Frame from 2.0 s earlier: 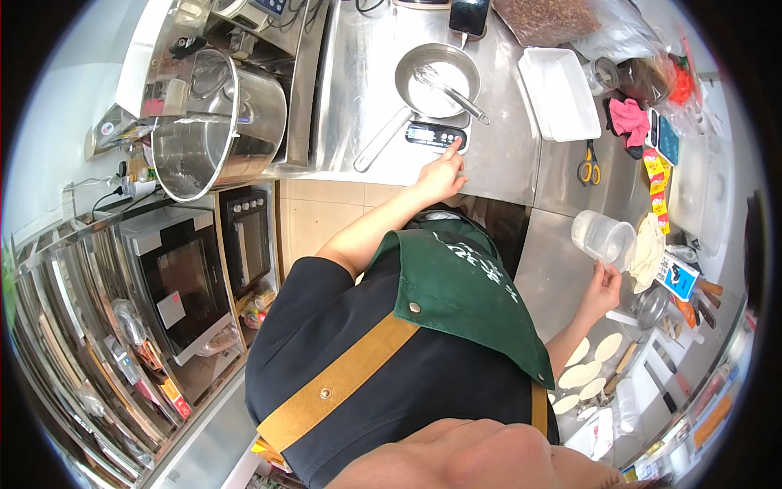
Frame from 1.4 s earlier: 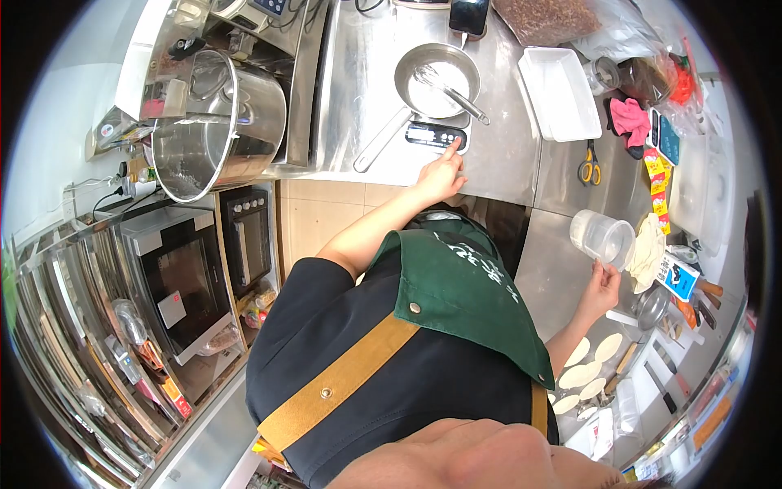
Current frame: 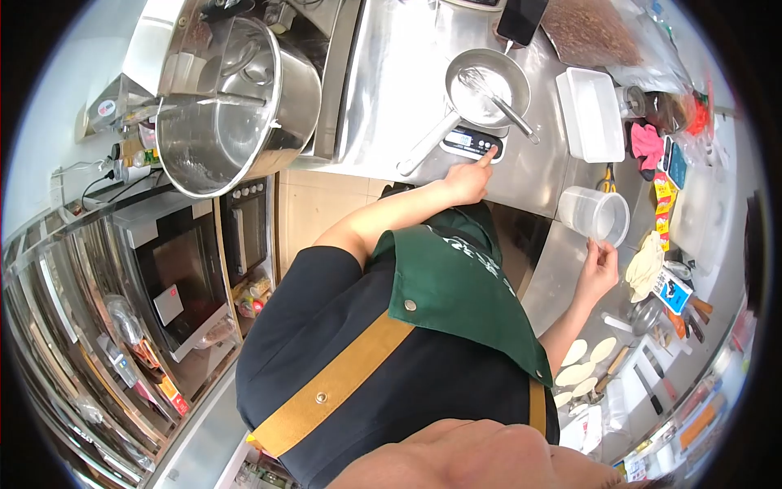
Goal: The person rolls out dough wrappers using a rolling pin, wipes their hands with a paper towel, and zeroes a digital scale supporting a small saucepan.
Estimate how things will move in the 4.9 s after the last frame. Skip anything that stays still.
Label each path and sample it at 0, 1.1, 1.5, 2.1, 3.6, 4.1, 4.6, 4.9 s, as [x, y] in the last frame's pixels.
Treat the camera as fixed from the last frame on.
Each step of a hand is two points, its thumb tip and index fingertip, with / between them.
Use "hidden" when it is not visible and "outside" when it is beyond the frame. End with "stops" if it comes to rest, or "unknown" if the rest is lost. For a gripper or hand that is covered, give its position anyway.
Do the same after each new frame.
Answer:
clear plastic cup: [594, 215] [558, 105] [545, 96] [539, 90] [541, 86] [542, 82] stops
left hand: [483, 192]/[482, 177] [383, 221]/[378, 220] [368, 236]/[369, 237] [366, 244]/[367, 243] stops
right hand: [595, 241]/[600, 243] [572, 130]/[584, 117] [560, 119]/[573, 104] [553, 110]/[565, 95] [560, 107]/[567, 92] stops

